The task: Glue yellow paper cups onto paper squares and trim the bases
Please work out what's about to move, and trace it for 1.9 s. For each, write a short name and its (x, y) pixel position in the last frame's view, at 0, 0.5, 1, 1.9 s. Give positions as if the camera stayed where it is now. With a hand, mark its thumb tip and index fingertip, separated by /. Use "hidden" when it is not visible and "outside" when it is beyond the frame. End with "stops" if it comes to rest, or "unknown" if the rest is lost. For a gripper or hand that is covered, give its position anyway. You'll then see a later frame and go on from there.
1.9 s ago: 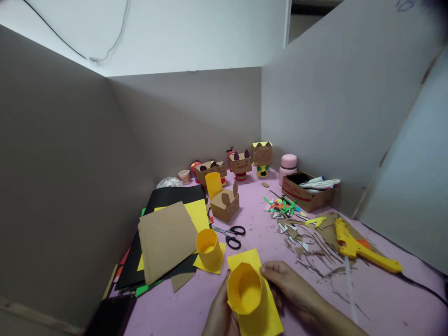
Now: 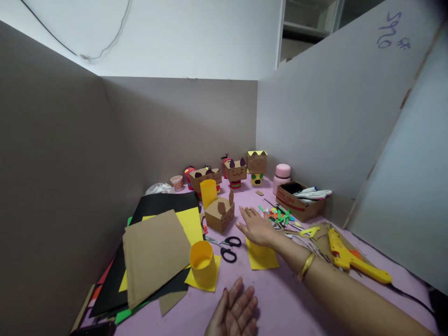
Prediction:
left hand: (232, 289)/(240, 282) (230, 285)/(239, 279) (228, 291)/(239, 288) (218, 281)/(234, 278)
right hand: (238, 228)/(238, 213) (240, 216)/(240, 203) (165, 269)/(168, 238) outside/(218, 320)

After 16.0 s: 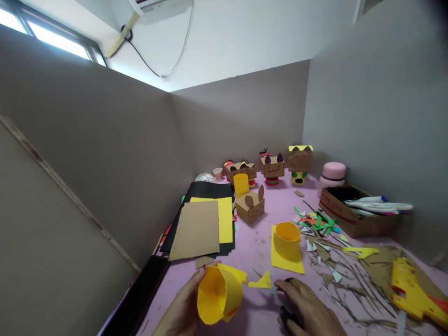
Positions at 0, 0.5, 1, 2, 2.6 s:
yellow paper cup on square base: (220, 293) (225, 291) (231, 301) (257, 310) (251, 295)
black-handled scissors: (281, 303) (285, 289) (286, 291) (285, 289) (283, 284)
triangular yellow paper scrap: (263, 281) (267, 276) (267, 271) (262, 261) hidden
left hand: (209, 266)/(218, 263) (210, 266)/(221, 265) (207, 262)/(221, 266) (252, 278)/(257, 290) (243, 260)/(242, 269)
right hand: (294, 320)/(273, 284) (303, 305)/(280, 274) (303, 308)/(280, 274) (298, 302)/(279, 272) (278, 297)/(274, 275)

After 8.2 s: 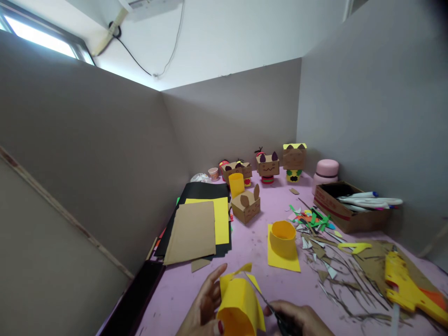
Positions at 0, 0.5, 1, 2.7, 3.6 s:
yellow paper cup on square base: (239, 304) (238, 310) (231, 291) (233, 265) (268, 283)
black-handled scissors: hidden hidden (279, 296) (285, 278) (299, 296)
left hand: (213, 323)/(225, 268) outside/(234, 272) (219, 275)/(224, 254) (229, 285)/(229, 295) (255, 283)/(262, 278)

